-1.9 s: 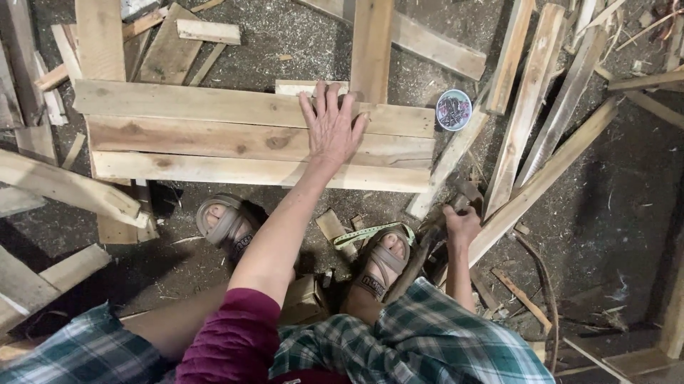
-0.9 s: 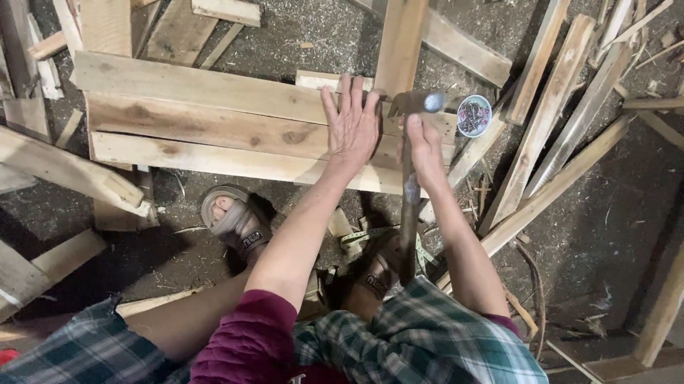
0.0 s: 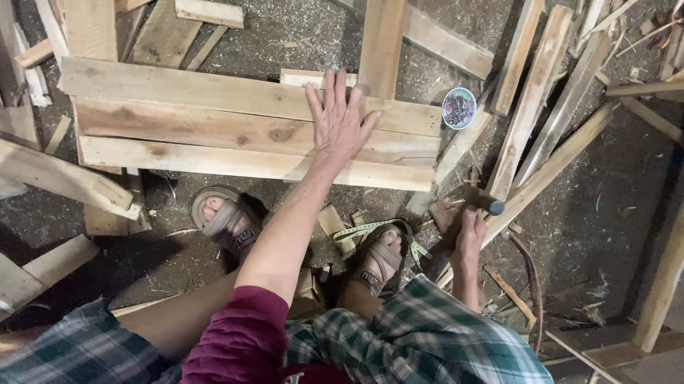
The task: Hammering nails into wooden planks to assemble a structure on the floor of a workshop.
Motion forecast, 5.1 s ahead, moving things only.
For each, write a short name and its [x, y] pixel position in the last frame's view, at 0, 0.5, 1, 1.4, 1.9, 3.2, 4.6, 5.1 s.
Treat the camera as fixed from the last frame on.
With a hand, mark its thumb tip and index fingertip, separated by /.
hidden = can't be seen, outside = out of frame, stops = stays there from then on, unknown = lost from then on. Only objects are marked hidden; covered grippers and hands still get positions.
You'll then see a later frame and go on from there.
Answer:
claw hammer: [453, 233] [435, 237] [434, 223] [427, 217] [440, 222] hidden [461, 263] [461, 263]
long pale wooden plank: [532, 187] [532, 187] [532, 187] [532, 187] [532, 187] [566, 137] [430, 61] [410, 68]
left hand: [378, 110]/[356, 98] [364, 108]/[358, 89] [368, 131]/[375, 110] [367, 136]/[376, 112] [367, 137]/[376, 113] [474, 102]/[462, 67] outside outside
right hand: [467, 209]/[458, 210] [460, 206]/[469, 203] [456, 201]/[460, 196] [427, 195]/[441, 194] [437, 216]/[451, 217] [525, 285]/[511, 243] [471, 228]/[479, 227] [493, 232]/[490, 213]

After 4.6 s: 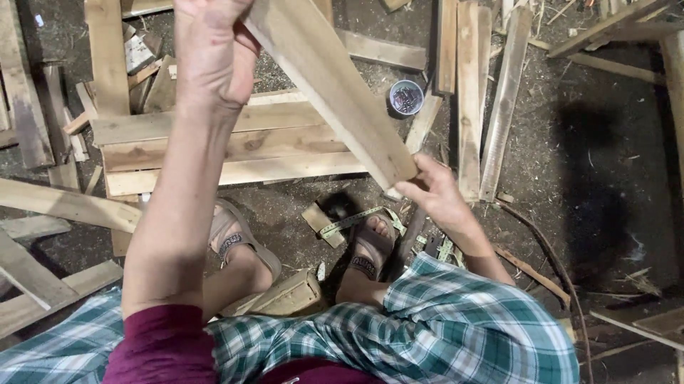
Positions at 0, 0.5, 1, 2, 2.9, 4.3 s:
panel of three wooden planks: [244, 145] [244, 145] [244, 145] [244, 145] [244, 145] [233, 155]
long pale wooden plank: [310, 59] [303, 70] [329, 94] [364, 122] [493, 113] [493, 113]
left hand: outside outside [202, 4]/outside [366, 142]/[367, 133] [267, 134]/[283, 125] [245, 132]/[235, 116]
right hand: [399, 183]/[406, 181] [413, 179]/[409, 165] [470, 205]/[468, 196] [423, 251]/[418, 257] [436, 143]/[434, 138] [375, 122]/[372, 127]

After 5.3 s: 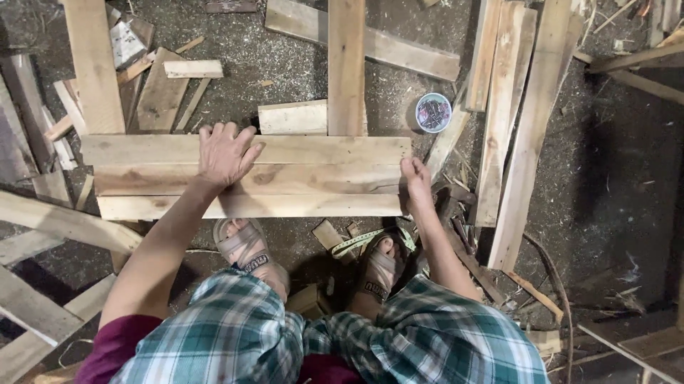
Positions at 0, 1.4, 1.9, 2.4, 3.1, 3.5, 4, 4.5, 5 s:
panel of three wooden planks: [250, 178] [269, 151] [271, 153] [274, 155] [255, 155] [253, 153] [253, 155] [269, 170] [269, 170]
tapered brown wooden plank: [99, 107] [99, 107] [99, 107] [99, 107] [99, 107] [99, 107] [99, 107] [114, 88] [57, 137]
left hand: [261, 147]/[252, 132] [106, 141]/[114, 139] [108, 129]/[120, 137] [130, 138]/[126, 145] [185, 178]/[191, 157] [184, 171]/[194, 151] [184, 176]/[194, 149] [169, 195]/[133, 189] [91, 186]/[98, 189]
right hand: [405, 159]/[401, 164] [447, 137]/[440, 146] [446, 139]/[440, 146] [444, 138]/[440, 142] [435, 134]/[432, 138] [423, 139]/[443, 115] [414, 150]/[437, 125] [460, 165]/[459, 155] [456, 180]/[454, 170]

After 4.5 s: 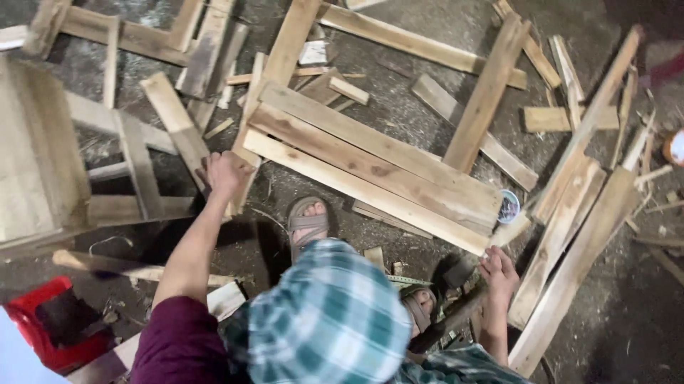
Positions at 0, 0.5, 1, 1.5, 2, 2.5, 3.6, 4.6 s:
tapered brown wooden plank: [276, 77] [226, 86] [220, 57] [333, 121] [428, 199] [446, 211] [429, 181] [599, 290]
left hand: [247, 169]/[226, 151] [208, 131]/[212, 135] [249, 93]/[252, 89] [408, 205]/[406, 196] [348, 127]/[331, 93] [384, 176]/[390, 148] [378, 174]/[356, 113] [419, 313]/[440, 311]
right hand: [497, 254]/[497, 247] [493, 264]/[493, 256] [486, 264]/[487, 255] [461, 231]/[460, 229] [530, 322]/[523, 303] [533, 323]/[526, 310] [527, 338]/[515, 330] [483, 346]/[498, 342]

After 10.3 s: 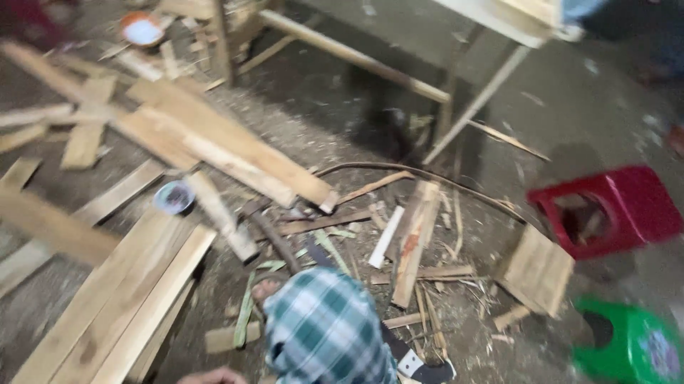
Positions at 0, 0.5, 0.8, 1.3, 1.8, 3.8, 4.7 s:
long light wooden board: hidden hidden hidden hidden hidden [549, 289] [486, 232]

